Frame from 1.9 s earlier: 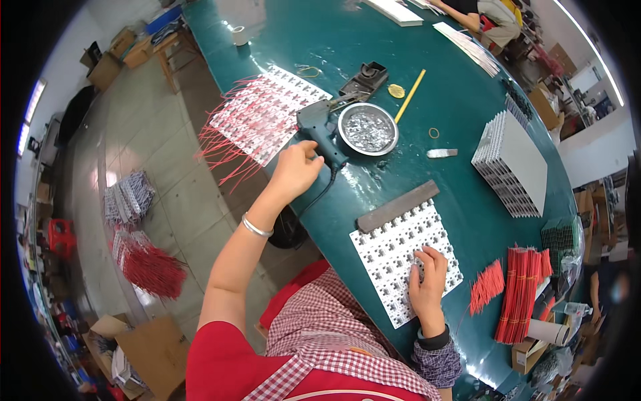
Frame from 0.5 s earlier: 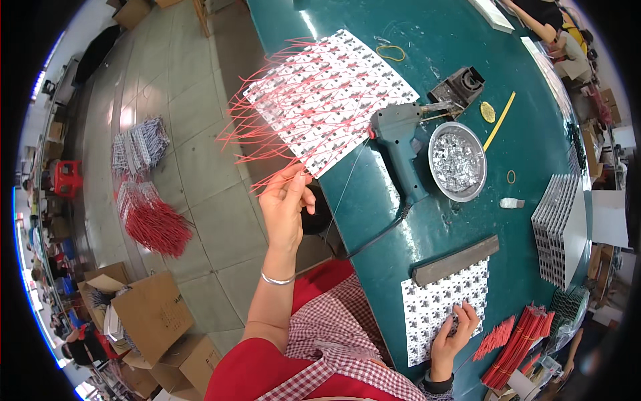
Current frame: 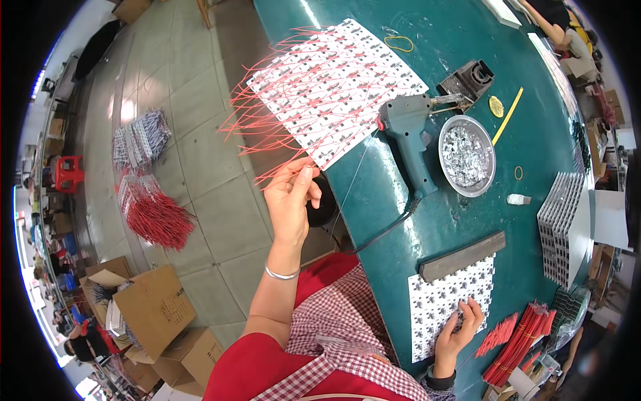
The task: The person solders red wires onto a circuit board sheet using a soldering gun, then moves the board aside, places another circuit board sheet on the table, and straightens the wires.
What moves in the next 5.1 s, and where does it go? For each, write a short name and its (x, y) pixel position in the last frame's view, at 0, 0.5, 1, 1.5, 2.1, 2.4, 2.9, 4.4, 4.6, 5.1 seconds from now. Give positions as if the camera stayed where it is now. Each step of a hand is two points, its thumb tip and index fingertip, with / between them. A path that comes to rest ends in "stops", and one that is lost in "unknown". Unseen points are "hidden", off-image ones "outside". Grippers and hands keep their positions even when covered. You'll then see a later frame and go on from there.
white circuit board sheet without wires: (450, 303) (450, 303) (450, 303) (450, 303) (445, 304) (439, 298) (468, 342) (439, 307) (446, 310) (446, 310)
dark flat metal bar: (463, 257) (463, 257) (463, 257) (463, 257) (466, 244) (466, 245) (474, 268) (454, 269) stops
left hand: (305, 167)/(309, 159) (311, 165)/(311, 156) (309, 166)/(308, 156) (264, 131)/(265, 129) (436, 264)/(464, 231) (443, 255)/(464, 219) (459, 266)/(469, 231) (428, 256)/(445, 251) (380, 182)/(385, 162) (366, 95)/(324, 90)
right hand: (457, 315)/(462, 304) (456, 316)/(461, 305) (457, 316)/(461, 305) (446, 313)/(454, 303) (459, 290)/(485, 275) (459, 286)/(482, 269) (482, 352)/(481, 338) (400, 324)/(432, 309) (464, 350)/(473, 351) (458, 346)/(463, 349)

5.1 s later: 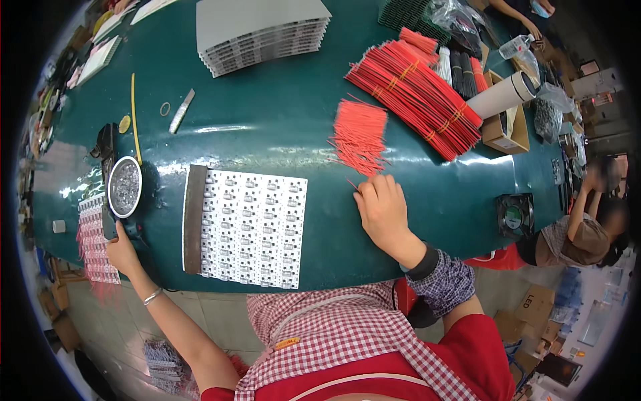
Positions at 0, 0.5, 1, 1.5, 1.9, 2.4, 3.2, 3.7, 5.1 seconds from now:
teal soldering gun: (110, 223) (109, 224) (85, 288) (88, 301) (93, 315) (101, 337) (114, 335) (126, 337) hidden
pile of short red wires: (360, 136) (359, 124) (356, 125) (354, 126) (355, 125) (438, 170) (438, 170) (355, 123) (363, 111)
left hand: (118, 220)/(118, 241) (119, 223)/(119, 239) (92, 283)/(93, 276) (72, 321)/(64, 300) (90, 351)/(78, 323) (114, 310)/(119, 306) (127, 315)/(123, 301) (135, 316)/(125, 294) (153, 257)/(151, 240)
right hand: (359, 195)/(363, 191) (350, 153)/(352, 146) (352, 148)/(349, 144) (350, 143)/(349, 139) (353, 141)/(351, 138) (493, 218)/(557, 106) (440, 188)/(509, 102) (356, 150)/(349, 138) (331, 135)/(332, 129)

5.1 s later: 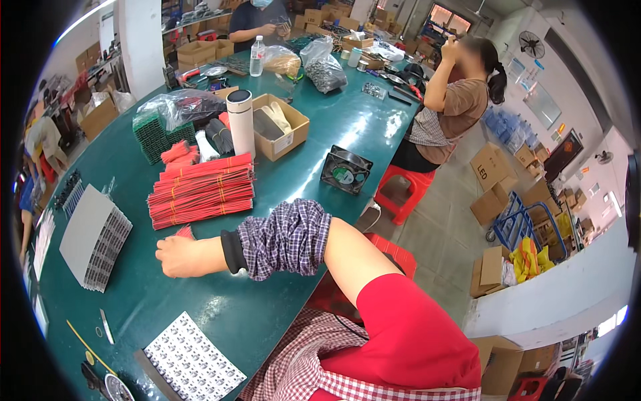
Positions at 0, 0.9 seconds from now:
right hand: (182, 270)/(179, 266) (213, 273)/(213, 271)

